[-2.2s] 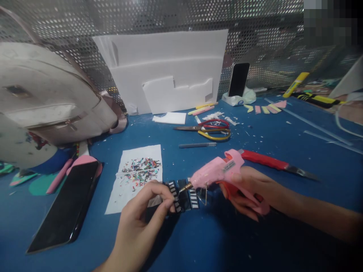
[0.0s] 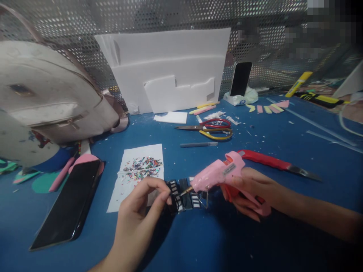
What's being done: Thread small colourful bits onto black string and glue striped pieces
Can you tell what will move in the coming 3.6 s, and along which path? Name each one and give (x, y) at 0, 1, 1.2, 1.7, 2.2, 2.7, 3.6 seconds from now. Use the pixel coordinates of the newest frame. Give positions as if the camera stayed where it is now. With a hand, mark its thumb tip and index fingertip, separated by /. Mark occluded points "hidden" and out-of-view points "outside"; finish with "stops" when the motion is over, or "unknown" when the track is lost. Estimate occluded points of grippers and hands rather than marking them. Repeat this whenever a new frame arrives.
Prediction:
left hand: (165, 190)/(167, 199) (168, 193)/(172, 201) (167, 191)/(170, 198) (170, 195)/(174, 204) (167, 189)/(169, 198) (170, 193)/(174, 201) (168, 192)/(171, 201)

